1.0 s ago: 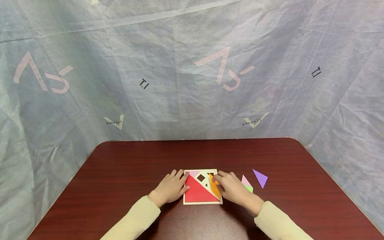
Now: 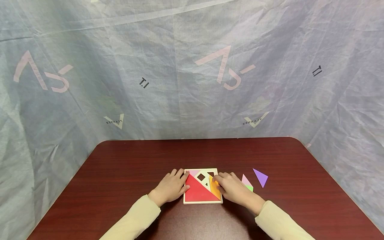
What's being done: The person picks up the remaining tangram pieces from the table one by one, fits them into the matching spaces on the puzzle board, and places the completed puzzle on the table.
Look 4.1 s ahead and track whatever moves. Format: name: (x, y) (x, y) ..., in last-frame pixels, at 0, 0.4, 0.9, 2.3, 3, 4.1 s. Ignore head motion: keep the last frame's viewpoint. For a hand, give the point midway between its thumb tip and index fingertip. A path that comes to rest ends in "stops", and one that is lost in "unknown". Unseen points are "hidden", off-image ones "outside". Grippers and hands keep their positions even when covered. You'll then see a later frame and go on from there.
right hand: (216, 185) (216, 186) (217, 187) (216, 191) (219, 188) (235, 183)

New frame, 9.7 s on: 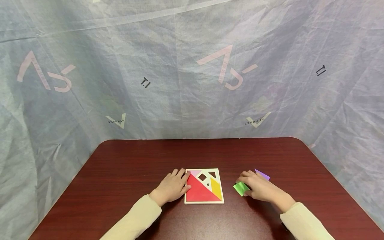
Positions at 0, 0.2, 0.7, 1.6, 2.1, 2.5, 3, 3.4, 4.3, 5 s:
green square tangram piece: (241, 189) (241, 189) (241, 188) (241, 188) (240, 189) (240, 189) (240, 188) (239, 187) (235, 183) (227, 180)
right hand: (242, 190) (241, 190) (241, 189) (241, 190) (241, 186) (240, 186) (239, 184) (239, 183) (235, 179) (228, 175)

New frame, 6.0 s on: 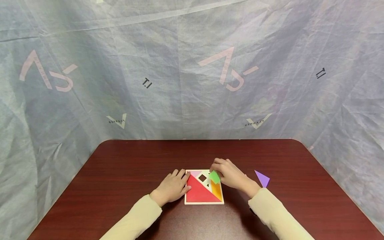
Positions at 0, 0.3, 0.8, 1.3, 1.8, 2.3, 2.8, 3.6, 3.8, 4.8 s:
green square tangram piece: (215, 177) (211, 177) (207, 176) (203, 177) stops
right hand: (214, 173) (211, 172) (207, 172) (204, 172) (202, 172) (200, 172) (200, 173) (200, 173) (200, 173) (202, 176)

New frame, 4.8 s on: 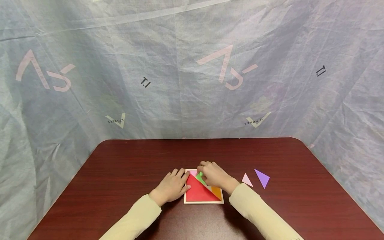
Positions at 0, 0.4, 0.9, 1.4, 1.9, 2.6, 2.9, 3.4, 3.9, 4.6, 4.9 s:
right hand: (201, 176) (203, 178) (203, 179) (203, 179) (203, 180) (203, 180) (203, 180) (211, 177) (222, 174) (239, 175) (243, 177)

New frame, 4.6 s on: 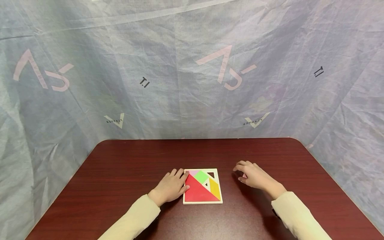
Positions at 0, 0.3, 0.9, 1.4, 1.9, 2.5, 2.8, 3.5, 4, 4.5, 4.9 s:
right hand: (238, 175) (242, 177) (244, 179) (244, 180) (245, 181) (244, 180) (244, 180) (242, 180) stops

